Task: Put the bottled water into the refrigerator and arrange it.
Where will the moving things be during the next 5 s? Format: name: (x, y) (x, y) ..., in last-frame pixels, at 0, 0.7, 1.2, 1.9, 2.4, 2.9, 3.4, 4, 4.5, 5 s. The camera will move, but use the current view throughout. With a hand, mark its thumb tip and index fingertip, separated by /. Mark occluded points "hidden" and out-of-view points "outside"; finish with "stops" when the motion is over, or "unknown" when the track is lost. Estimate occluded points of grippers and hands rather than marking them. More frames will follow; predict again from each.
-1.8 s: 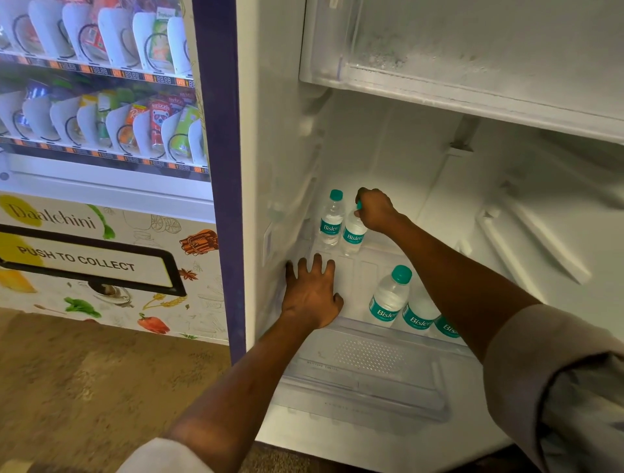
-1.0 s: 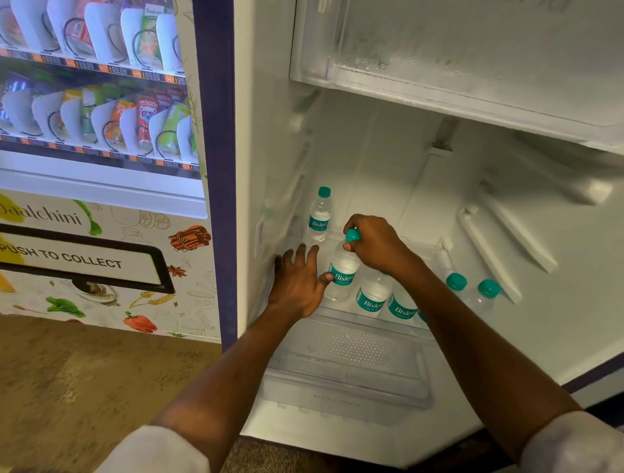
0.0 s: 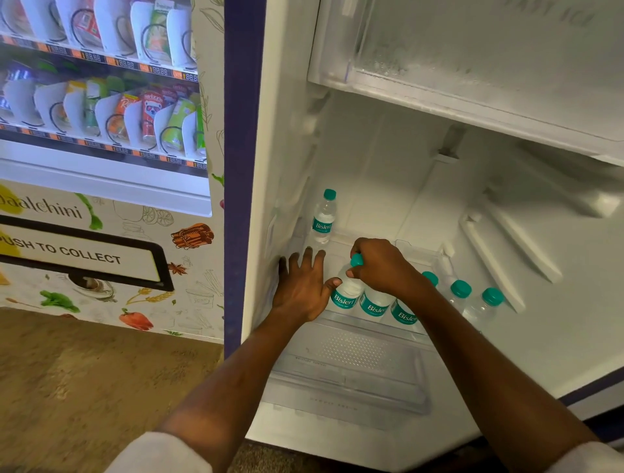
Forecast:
small Bisleri water bottle: (325, 216) (325, 216) (322, 220) (323, 243) (318, 263) (321, 271) (319, 271) (319, 276) stops
left hand: (336, 276)/(321, 250) (338, 276)/(319, 250) (337, 277)/(318, 251) (334, 276)/(308, 239) unknown
right hand: (343, 269)/(351, 254) (326, 219)/(336, 204) (321, 208)/(326, 189) (317, 222)/(326, 215) (307, 252)/(318, 243) (308, 254)/(322, 249) (307, 260)/(317, 249) (308, 243)/(319, 219) (241, 357)/(265, 316) outside

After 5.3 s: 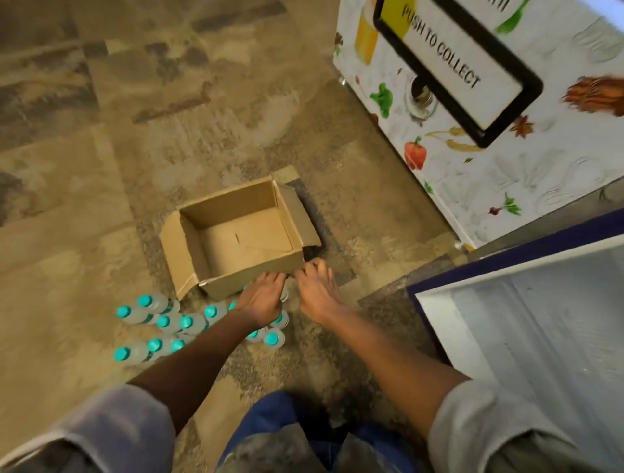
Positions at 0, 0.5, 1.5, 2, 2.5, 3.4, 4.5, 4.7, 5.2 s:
small Bisleri water bottle: hidden hidden (293, 305) (407, 280) outside outside outside outside outside
small Bisleri water bottle: hidden hidden (322, 310) (454, 287) outside outside outside outside outside
left hand: (277, 300)/(285, 278) (257, 317)/(260, 302) (296, 303)/(292, 292) (425, 272)/(412, 256) outside outside outside outside outside
right hand: (305, 292)/(298, 273) (278, 315)/(273, 300) (329, 305)/(335, 292) (470, 257)/(488, 259) outside outside outside outside outside

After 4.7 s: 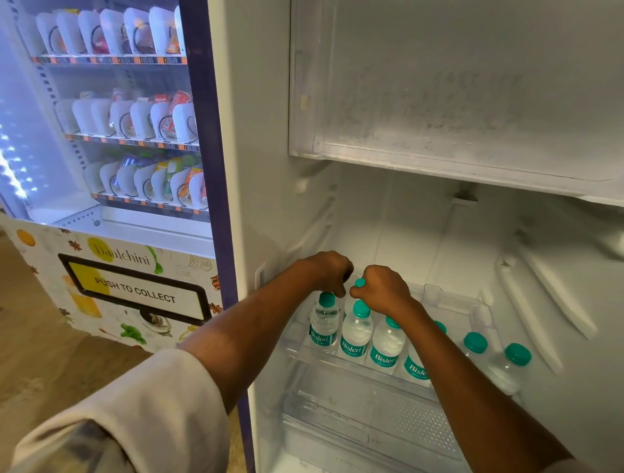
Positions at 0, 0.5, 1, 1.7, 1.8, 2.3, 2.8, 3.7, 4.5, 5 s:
left hand: (341, 293)/(341, 279) (346, 287)/(339, 275) (318, 326)/(319, 277) outside/(104, 461) outside outside outside outside outside (272, 472)/(269, 439)
right hand: (350, 286)/(365, 287) (347, 287)/(363, 283) (318, 304)/(328, 273) outside/(115, 452) outside outside outside outside outside outside

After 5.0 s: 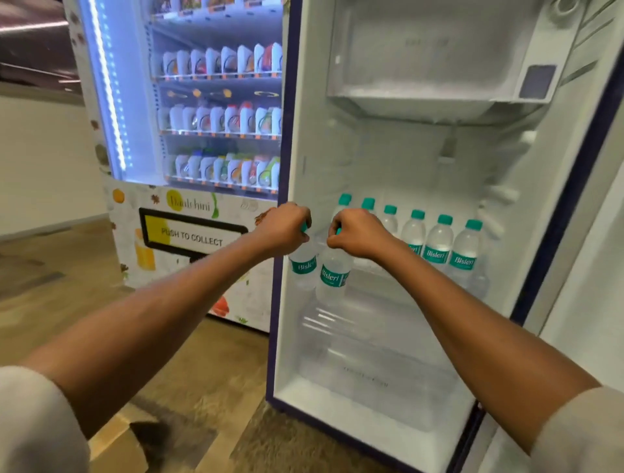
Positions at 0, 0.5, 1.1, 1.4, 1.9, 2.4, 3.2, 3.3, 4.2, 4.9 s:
small Bisleri water bottle: (303, 257) (356, 161) (404, 182) (394, 203) (392, 207) (392, 207) (392, 206) (392, 206) hidden hidden
small Bisleri water bottle: (334, 270) (393, 169) (437, 181) (424, 200) (416, 211) (412, 215) (406, 219) (406, 219) (410, 216) (410, 216)
left hand: (308, 233)/(307, 220) (359, 133)/(364, 125) (405, 158)/(410, 152) (399, 185)/(404, 180) (393, 204)/(398, 201) (392, 208)/(396, 208) (394, 206)/(399, 205) (395, 206)/(399, 205) (382, 190)/(388, 184) (238, 280)/(244, 243)
right hand: (329, 241)/(332, 239) (390, 140)/(393, 138) (431, 158)/(439, 153) (420, 181)/(426, 175) (409, 210)/(411, 205) (404, 211)/(407, 206) (402, 213)/(401, 206) (402, 213)/(401, 206) (390, 188)/(398, 186) (253, 270)/(267, 243)

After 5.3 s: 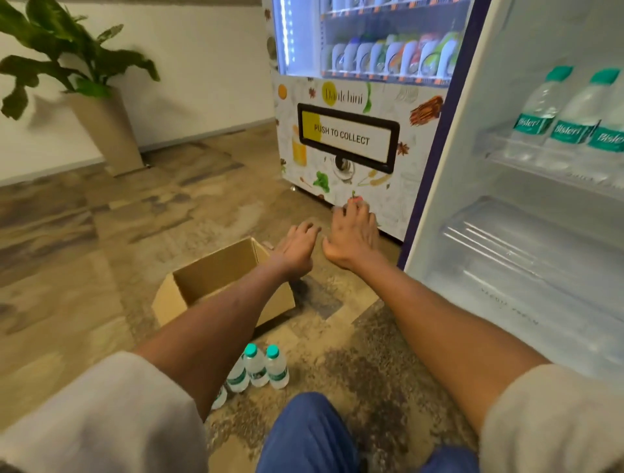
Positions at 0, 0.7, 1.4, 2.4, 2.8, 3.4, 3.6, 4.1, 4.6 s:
small Bisleri water bottle: (255, 366) (255, 366) (269, 365) (402, 260) (517, 133) outside outside outside outside
small Bisleri water bottle: (277, 367) (275, 361) (290, 363) (435, 261) (582, 138) outside outside outside outside
left hand: (306, 255)/(319, 225) (248, 358)/(256, 344) (278, 352)/(265, 350) (417, 241)/(413, 231) (540, 97)/(524, 87) outside outside outside outside
right hand: (324, 236)/(338, 214) (275, 355)/(275, 336) (294, 355)/(295, 344) (431, 242)/(439, 234) (580, 103)/(594, 97) outside outside outside outside

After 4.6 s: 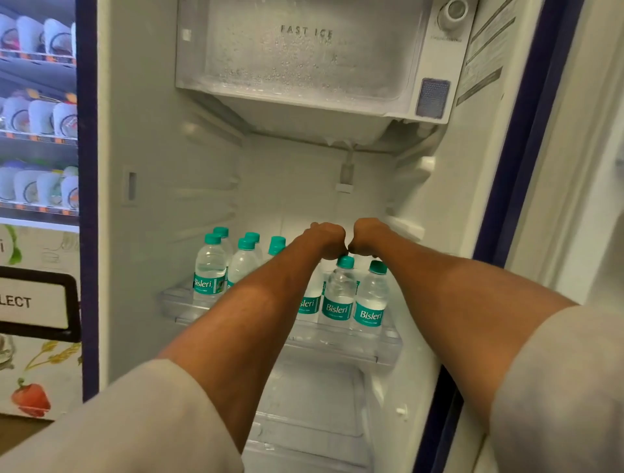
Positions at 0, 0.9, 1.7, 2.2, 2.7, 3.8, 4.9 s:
left hand: (345, 248)/(333, 246) (345, 248)/(332, 245) (337, 240)/(326, 231) (192, 307)/(178, 288) outside unknown
right hand: (351, 247)/(361, 240) (347, 257)/(360, 251) (345, 243)/(361, 244) (252, 275)/(266, 257) outside unknown

